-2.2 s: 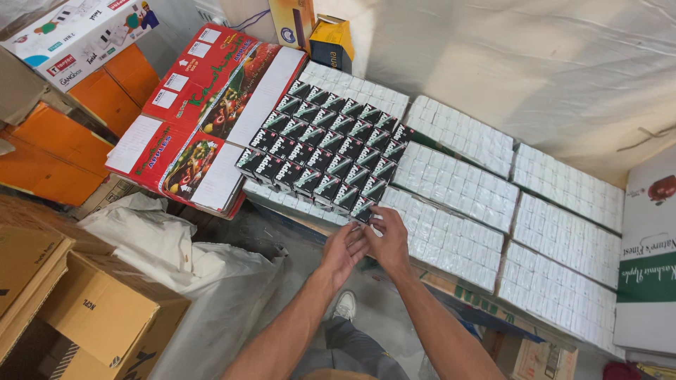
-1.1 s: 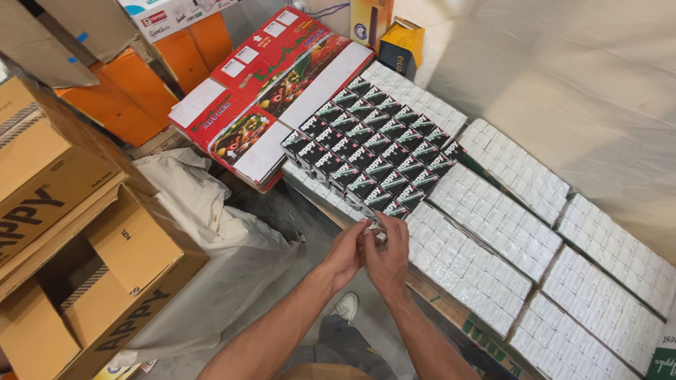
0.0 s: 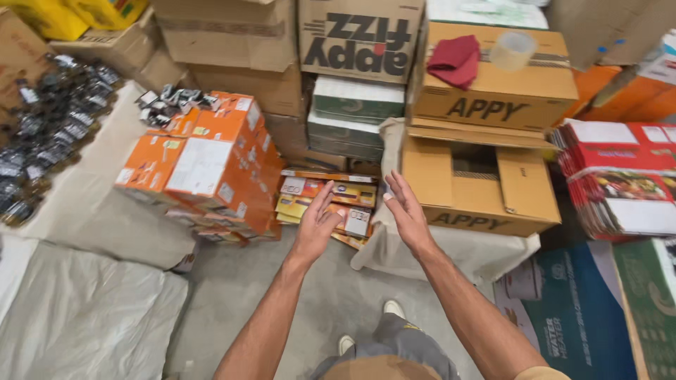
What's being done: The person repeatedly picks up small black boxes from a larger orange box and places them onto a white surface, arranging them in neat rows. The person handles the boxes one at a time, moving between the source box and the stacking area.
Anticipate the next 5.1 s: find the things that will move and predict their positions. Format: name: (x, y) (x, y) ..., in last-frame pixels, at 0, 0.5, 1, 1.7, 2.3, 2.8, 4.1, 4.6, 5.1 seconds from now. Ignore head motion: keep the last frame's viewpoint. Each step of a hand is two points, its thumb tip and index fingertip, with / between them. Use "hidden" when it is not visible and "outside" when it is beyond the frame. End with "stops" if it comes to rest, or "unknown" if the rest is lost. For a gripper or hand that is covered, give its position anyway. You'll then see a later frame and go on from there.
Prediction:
small black Appy drink carton: (209, 101) (209, 101) (209, 101) (209, 101) (214, 112) (232, 107) (513, 306) (641, 360) outside
left hand: (342, 220)/(331, 182) (222, 202)/(207, 179) (195, 145)/(187, 135) (199, 104)/(204, 115) (200, 106)/(208, 113) (222, 109)/(224, 105) (508, 301)/(514, 277) (652, 355)/(654, 345) outside
right hand: (387, 200)/(393, 170) (247, 171)/(245, 145) (208, 125)/(209, 109) (209, 103)/(222, 93) (209, 115)/(226, 112) (222, 106)/(241, 108) (501, 335)/(518, 335) (625, 372)/outside outside

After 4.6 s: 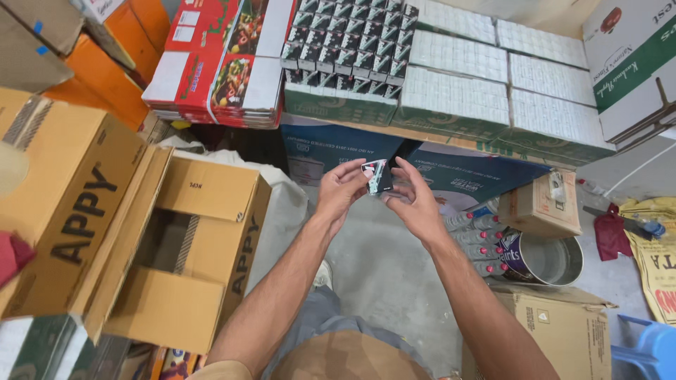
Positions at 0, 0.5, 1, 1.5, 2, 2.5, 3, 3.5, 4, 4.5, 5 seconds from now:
small black Appy drink carton: (377, 176) (380, 132) (370, 86) (336, 6) outside (321, 6) stops
left hand: (375, 173)/(366, 160) (374, 123)/(369, 113) (363, 82)/(357, 75) outside outside outside outside (257, 64)/(246, 49) (220, 307)/(202, 298) outside outside
right hand: (388, 199)/(398, 161) (376, 145)/(389, 114) (370, 88)/(376, 58) outside outside outside outside (279, 39)/(263, 22) (232, 232)/(208, 227) outside outside

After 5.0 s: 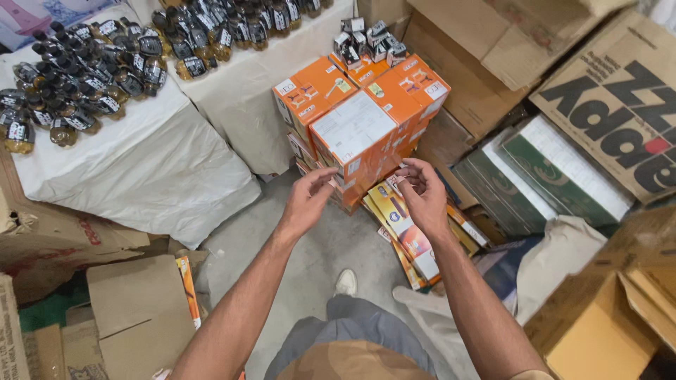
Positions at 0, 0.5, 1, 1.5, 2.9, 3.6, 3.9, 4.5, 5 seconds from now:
small black Appy drink carton: (353, 26) (353, 26) (353, 26) (355, 24) (513, 255) outside outside outside outside
left hand: (333, 186)/(338, 171) (336, 102)/(340, 92) (341, 49)/(345, 40) (349, 28)/(348, 26) (501, 242)/(522, 237) outside outside outside outside
right hand: (400, 180)/(405, 159) (380, 102)/(384, 85) (359, 47)/(370, 35) (361, 17)/(367, 34) (493, 257)/(543, 262) outside outside outside outside

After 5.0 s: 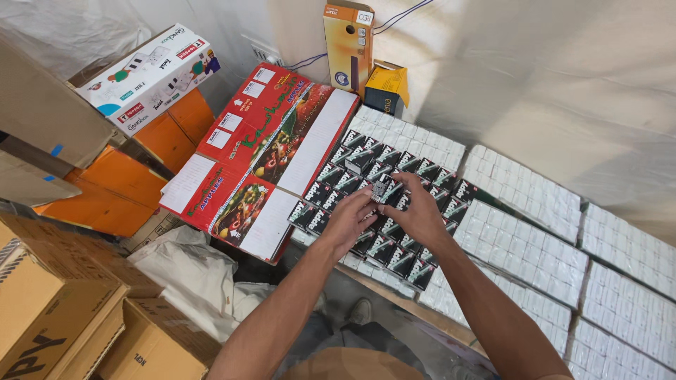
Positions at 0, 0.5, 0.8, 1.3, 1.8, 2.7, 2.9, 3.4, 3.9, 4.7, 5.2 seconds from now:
small black Appy drink carton: (387, 190) (383, 158) (380, 160) (374, 161) (378, 164) (377, 167) (377, 167) (377, 167) hidden hidden hidden
left hand: (369, 193)/(371, 185) (369, 175)/(369, 153) (366, 171)/(372, 146) (357, 170)/(358, 141) (363, 171)/(366, 147) (334, 183)/(324, 195) (304, 208)/(297, 221) outside outside outside outside
right hand: (380, 205)/(394, 175) (372, 162)/(385, 142) (372, 167)/(382, 144) (373, 164)/(381, 140) (381, 171)/(391, 148) (374, 175)/(387, 191) (344, 193)/(356, 200) (204, 321)/(191, 342) outside outside outside

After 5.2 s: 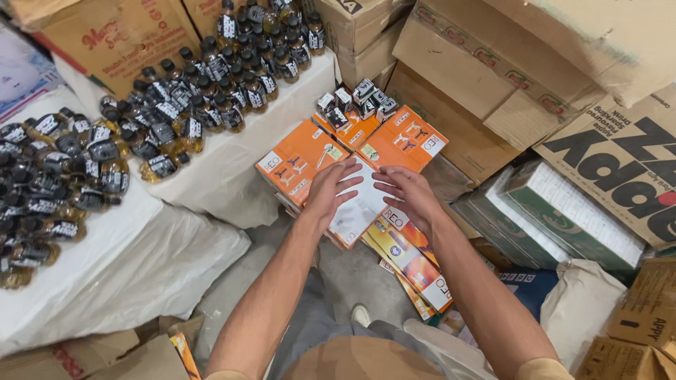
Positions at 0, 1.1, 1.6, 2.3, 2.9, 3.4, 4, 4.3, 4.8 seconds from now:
small black Appy drink carton: (364, 92) (364, 91) (374, 114) (415, 189) outside outside outside outside outside
left hand: (345, 164)/(355, 159) (349, 93)/(358, 105) (375, 114)/(370, 115) (412, 183)/(411, 174) outside/(483, 351) outside outside outside outside
right hand: (388, 172)/(381, 167) (356, 94)/(370, 87) (365, 123)/(375, 88) (398, 210)/(421, 168) outside/(533, 376) outside outside outside outside

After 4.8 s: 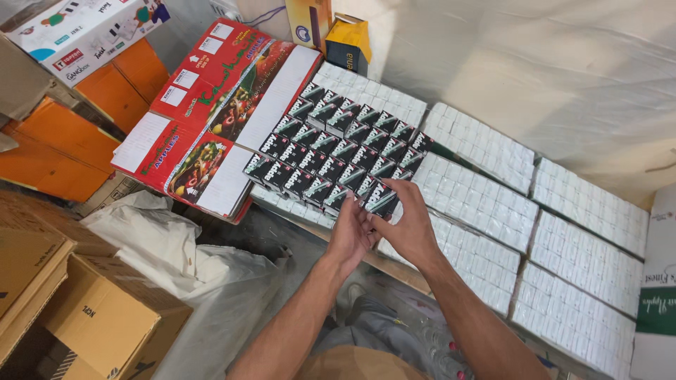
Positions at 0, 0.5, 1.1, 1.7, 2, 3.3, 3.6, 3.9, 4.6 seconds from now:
small black Appy drink carton: (380, 201) (362, 131) (354, 125) (354, 125) (354, 125) hidden hidden hidden hidden
left hand: (351, 195)/(373, 199) (323, 129)/(333, 132) (341, 139)/(331, 131) (241, 263)/(226, 244) outside outside outside outside outside
right hand: (371, 219)/(383, 180) (357, 138)/(367, 113) (357, 134)/(367, 104) (252, 217)/(240, 201) outside outside outside outside outside

